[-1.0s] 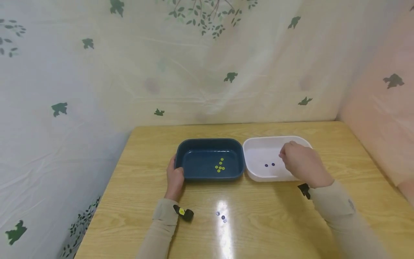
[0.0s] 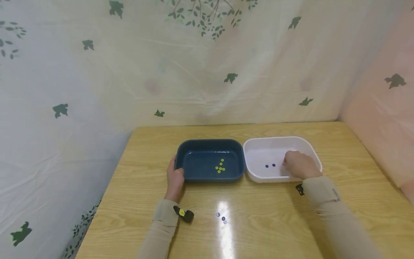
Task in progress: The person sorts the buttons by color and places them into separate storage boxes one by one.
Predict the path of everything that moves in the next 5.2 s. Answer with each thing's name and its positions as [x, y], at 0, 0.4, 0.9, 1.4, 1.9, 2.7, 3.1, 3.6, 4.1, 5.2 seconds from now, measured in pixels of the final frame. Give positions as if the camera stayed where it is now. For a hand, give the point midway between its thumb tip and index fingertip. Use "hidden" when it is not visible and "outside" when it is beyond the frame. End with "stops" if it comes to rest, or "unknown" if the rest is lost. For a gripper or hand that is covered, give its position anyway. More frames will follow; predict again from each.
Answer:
right hand: [285, 163] [285, 165] [285, 164] [286, 160] [262, 170] [221, 217] [224, 216] [225, 216] [228, 212] [275, 160]

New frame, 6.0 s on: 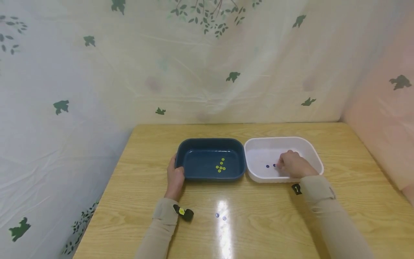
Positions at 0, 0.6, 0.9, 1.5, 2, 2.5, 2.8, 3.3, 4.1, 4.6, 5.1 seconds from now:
right hand: [280, 167] [279, 168] [281, 164] [277, 153] [229, 196] [219, 213] [217, 213] [217, 214] [219, 214] [236, 191] [267, 166]

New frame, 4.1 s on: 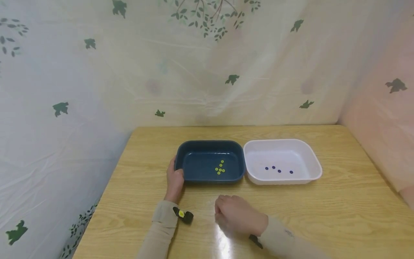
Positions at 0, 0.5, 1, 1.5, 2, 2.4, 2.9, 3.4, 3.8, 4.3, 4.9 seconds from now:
right hand: [219, 215] [235, 193] [266, 167] [274, 161] [267, 166] [263, 169] [260, 168] [259, 167] [260, 167] [262, 162] [260, 156]

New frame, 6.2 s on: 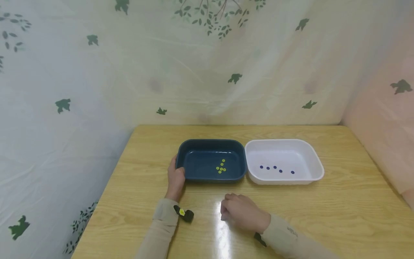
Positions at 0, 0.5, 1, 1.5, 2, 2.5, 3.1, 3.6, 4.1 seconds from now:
right hand: [223, 215] [224, 217] [227, 213] [254, 178] [288, 166] [286, 170] [286, 169] [285, 168] [287, 160]

